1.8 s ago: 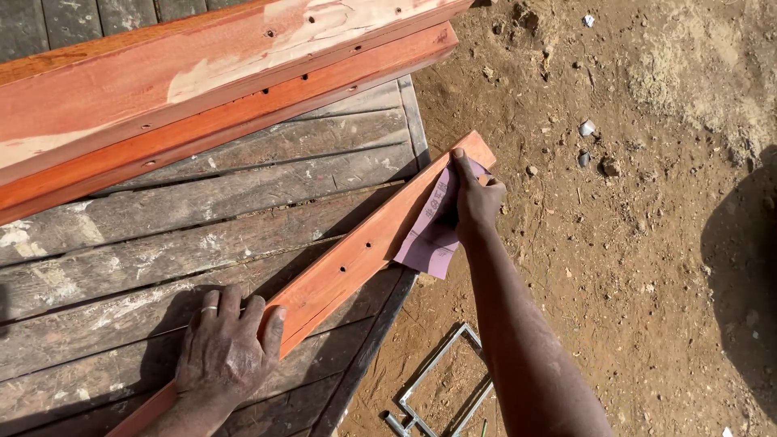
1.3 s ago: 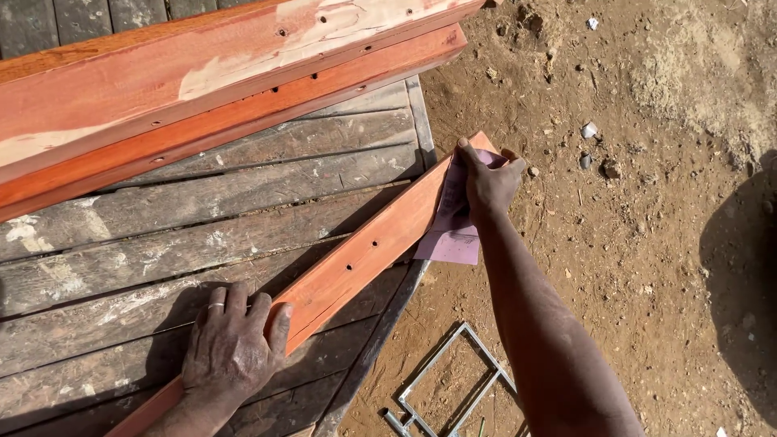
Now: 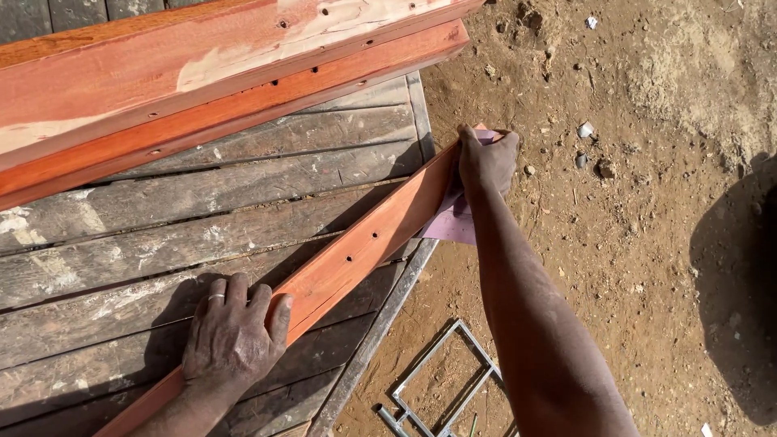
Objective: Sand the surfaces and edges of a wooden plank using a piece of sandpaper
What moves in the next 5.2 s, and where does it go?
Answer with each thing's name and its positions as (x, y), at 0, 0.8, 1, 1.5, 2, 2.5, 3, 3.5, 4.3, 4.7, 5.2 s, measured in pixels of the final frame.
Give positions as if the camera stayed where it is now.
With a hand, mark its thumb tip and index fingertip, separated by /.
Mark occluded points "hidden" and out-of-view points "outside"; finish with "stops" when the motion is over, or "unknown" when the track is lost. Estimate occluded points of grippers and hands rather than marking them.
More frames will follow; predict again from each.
narrow orange wooden plank: (316, 289) (303, 294) (305, 302) (273, 358) outside outside outside outside outside outside (110, 402)
purple sandpaper sheet: (458, 204) (452, 198) (415, 249) outside outside outside outside outside outside outside (582, 268)
left hand: (288, 302)/(263, 308) (287, 300)/(264, 306) (287, 303)/(262, 309) (301, 366)/(273, 301) outside outside outside outside outside outside (239, 397)/(205, 335)
right hand: (456, 133)/(495, 139) (486, 132)/(502, 163) (443, 164)/(491, 175) (373, 413)/(399, 383) outside outside outside outside outside outside (561, 285)/(556, 257)

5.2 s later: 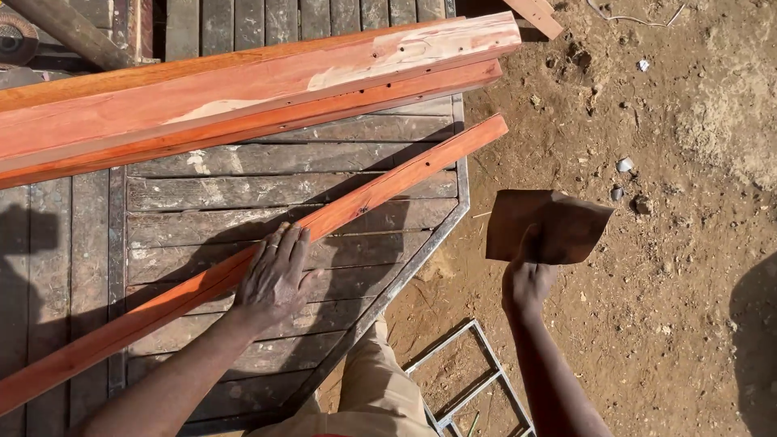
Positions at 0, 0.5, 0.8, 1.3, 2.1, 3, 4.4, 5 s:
narrow orange wooden plank: (243, 267) (317, 235) (324, 231) (319, 234) (320, 234) (316, 237) (211, 288) (231, 283)
purple sandpaper sheet: (548, 227) (438, 164) (482, 135) (442, 168) (503, 114) (390, 184) (225, 292) (331, 205)
left hand: (319, 274)/(307, 231) (333, 242)/(318, 200) (330, 237)/(317, 201) (328, 239)/(315, 203) (326, 235)/(317, 201) (328, 239)/(316, 207) (202, 314)/(193, 252) (209, 309)/(195, 266)
right hand: (530, 233)/(535, 223) (437, 181)/(432, 150) (466, 161)/(459, 128) (446, 176)/(441, 146) (486, 141)/(482, 111) (390, 202)/(385, 170) (246, 288)/(232, 262) (331, 243)/(317, 217)

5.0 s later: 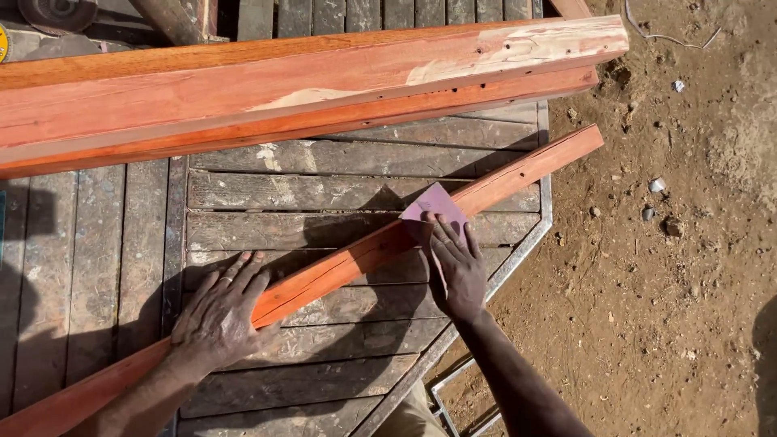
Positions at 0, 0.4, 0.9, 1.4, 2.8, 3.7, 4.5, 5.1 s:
narrow orange wooden plank: (291, 294) (289, 294) (309, 281) (325, 281) (292, 292) (370, 251) (389, 239) (296, 285)
purple sandpaper sheet: (435, 216) (376, 260) (438, 221) (517, 180) (505, 189) (579, 166) (542, 154) (363, 248)
left hand: (280, 325)/(264, 274) (283, 327)/(263, 282) (280, 325)/(264, 284) (276, 323)/(263, 286) (278, 328)/(258, 283) (238, 298)/(243, 282) (259, 298)/(269, 268) (282, 315)/(265, 272)
right hand: (431, 259)/(419, 229) (387, 276)/(374, 251) (438, 247)/(433, 221) (494, 222)/(493, 184) (476, 219)/(481, 192) (539, 194)/(537, 189) (541, 176)/(539, 159) (370, 269)/(365, 227)

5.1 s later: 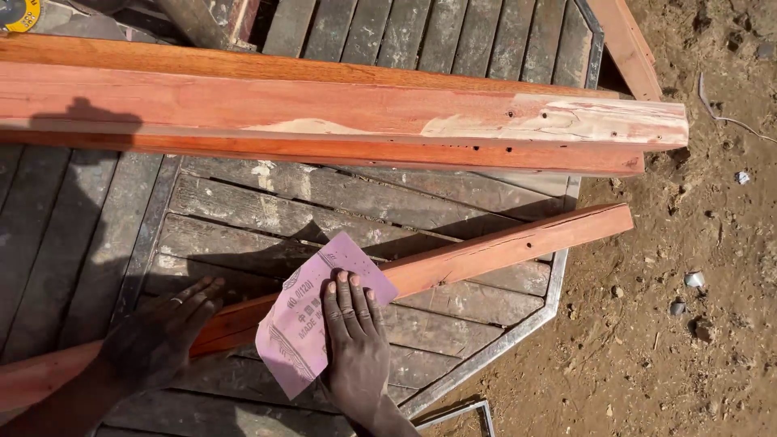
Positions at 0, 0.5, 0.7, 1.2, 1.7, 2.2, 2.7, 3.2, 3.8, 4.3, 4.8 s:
narrow orange wooden plank: (249, 323) (148, 376) (148, 376) (200, 331) (206, 340) (196, 342) (196, 339) (210, 335) (121, 356) (123, 343) (160, 337)
purple sandpaper sheet: (318, 311) (307, 314) (275, 326) (283, 312) (166, 385) outside (278, 350) (325, 312) (164, 392) (92, 385) (189, 352)
left hand: (223, 354)/(218, 303) (256, 375)/(254, 339) (309, 351)/(298, 314) (316, 339)/(320, 298) (225, 375)/(207, 346) (91, 409)/(64, 383) (301, 372)/(309, 337) (355, 340)/(356, 311) (191, 413)/(186, 377) (129, 401)/(115, 376) (234, 367)/(213, 339)
right hand: (321, 336)/(327, 287) (296, 351)/(315, 298) (336, 336)/(332, 297) (439, 219)/(439, 211) (439, 205)/(450, 210) (434, 205)/(449, 215) (440, 208)/(448, 219) (431, 201)/(449, 218) (440, 202)/(457, 204) (436, 188)/(459, 201) (431, 181)/(454, 198)

